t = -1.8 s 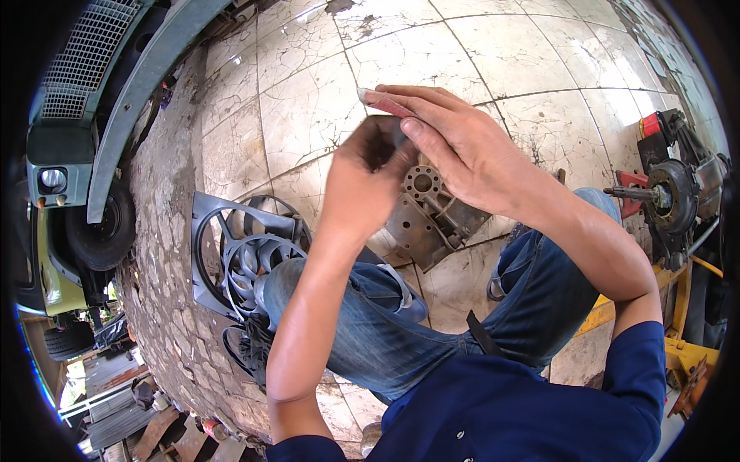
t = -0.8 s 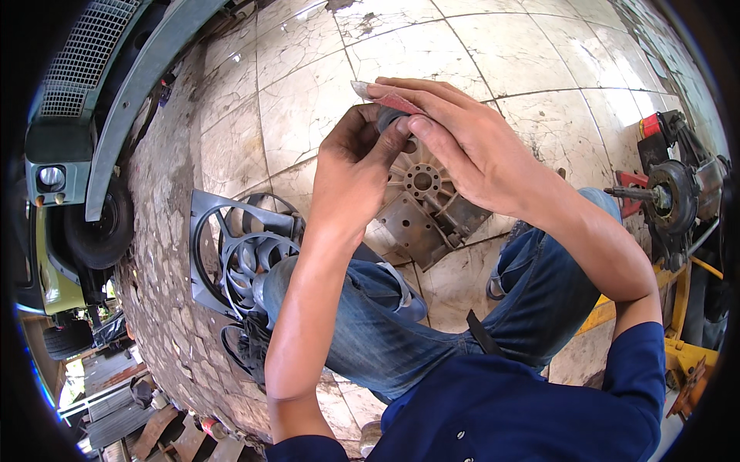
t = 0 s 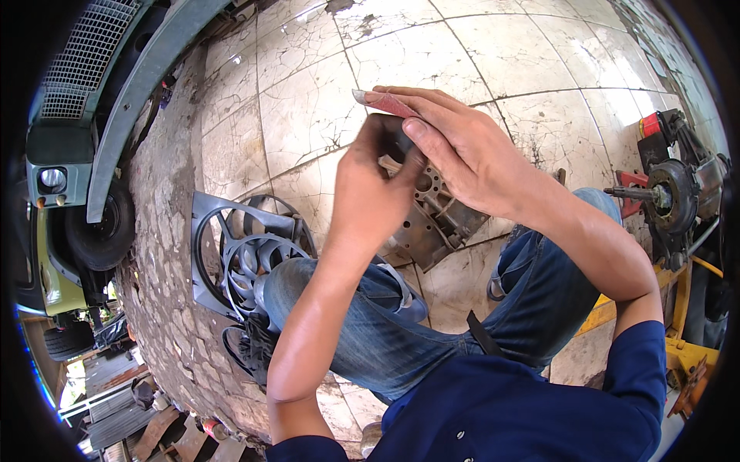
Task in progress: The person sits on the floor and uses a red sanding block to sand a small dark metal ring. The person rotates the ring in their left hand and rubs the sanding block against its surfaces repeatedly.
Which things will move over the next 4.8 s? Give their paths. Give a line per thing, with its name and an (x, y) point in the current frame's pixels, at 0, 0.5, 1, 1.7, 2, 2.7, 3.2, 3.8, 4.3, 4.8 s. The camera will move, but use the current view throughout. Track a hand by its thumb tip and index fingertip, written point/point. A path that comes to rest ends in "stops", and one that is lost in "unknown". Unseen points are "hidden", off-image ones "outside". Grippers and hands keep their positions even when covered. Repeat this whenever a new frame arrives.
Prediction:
small dark ring: (397, 136) (389, 119) (396, 125) (372, 111) (389, 120) (394, 130) (392, 133) (392, 131) (389, 126) (396, 129)
left hand: (420, 143)/(404, 129) (407, 122)/(394, 117) (417, 133)/(400, 120) (388, 111)/(376, 106) (403, 125)/(388, 116) (410, 137)/(393, 126) (407, 142)/(387, 132) (414, 146)/(392, 129) (406, 130)/(392, 126) (410, 133)/(394, 125)
right hand: (408, 128)/(376, 98) (411, 116)/(377, 86) (408, 118)/(381, 91) (410, 119)/(386, 89) (413, 120)/(392, 90) (409, 126)/(390, 97) stops

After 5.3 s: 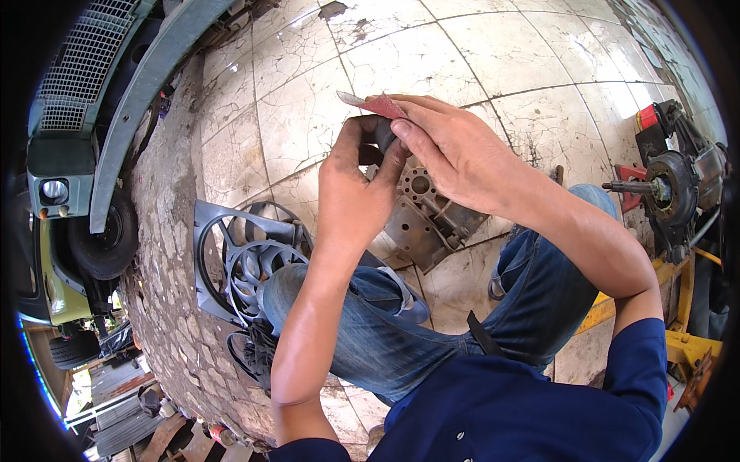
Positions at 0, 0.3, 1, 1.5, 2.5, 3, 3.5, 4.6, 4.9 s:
red sandpaper sheet: (377, 106) (374, 106) (374, 106) (380, 107) (382, 104) (396, 111) (399, 121) (392, 100) (391, 100)
small dark ring: (385, 133) (373, 128) (382, 131) (378, 129) (359, 120) (363, 121) (369, 125) (364, 118) (359, 108)
left hand: (402, 141)/(382, 130) (393, 137)/(374, 128) (395, 135)/(381, 129) (389, 132)/(377, 126) (374, 125)/(359, 119) (379, 131)/(357, 115) (378, 137)/(364, 117) (371, 127)/(346, 113) (365, 120)/(343, 99)
right hand: (396, 128)/(383, 104) (397, 129)/(384, 104) (396, 129)/(383, 107) (394, 128)/(373, 100) (397, 128)/(375, 100) (396, 117)/(392, 127) (405, 88)/(386, 112) (401, 111)/(386, 117) (396, 118)/(380, 105)

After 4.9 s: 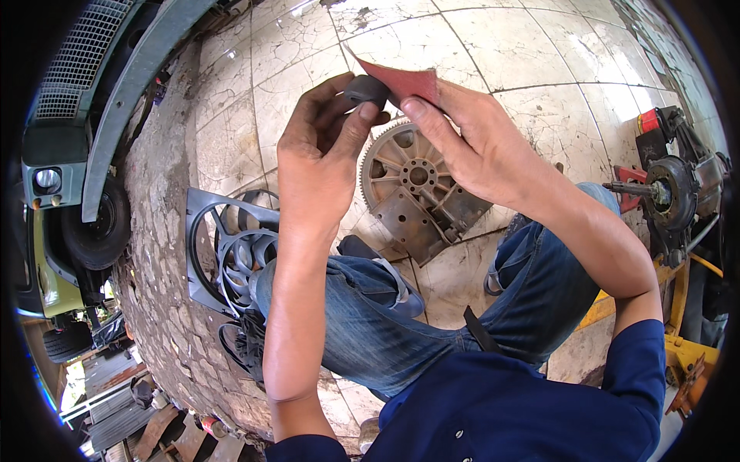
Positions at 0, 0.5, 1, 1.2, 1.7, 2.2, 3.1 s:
red sandpaper sheet: (401, 84) (407, 87) (413, 81) (410, 83) (418, 70) (417, 69) (428, 48)
small dark ring: (365, 92) (382, 101) (380, 93) (373, 91) (387, 100) (384, 98) (411, 123)
left hand: (372, 105)/(349, 82) (388, 117)/(356, 92) (388, 113)/(356, 85) (375, 107)/(350, 82) (358, 109)/(372, 71) (361, 110)/(371, 65) (419, 128)/(402, 110)
right hand: (407, 103)/(389, 90) (409, 103)/(383, 81) (411, 96)/(390, 90) (410, 98)/(386, 82) (418, 81)/(396, 60) (419, 81)/(397, 66) (431, 56)/(437, 87)

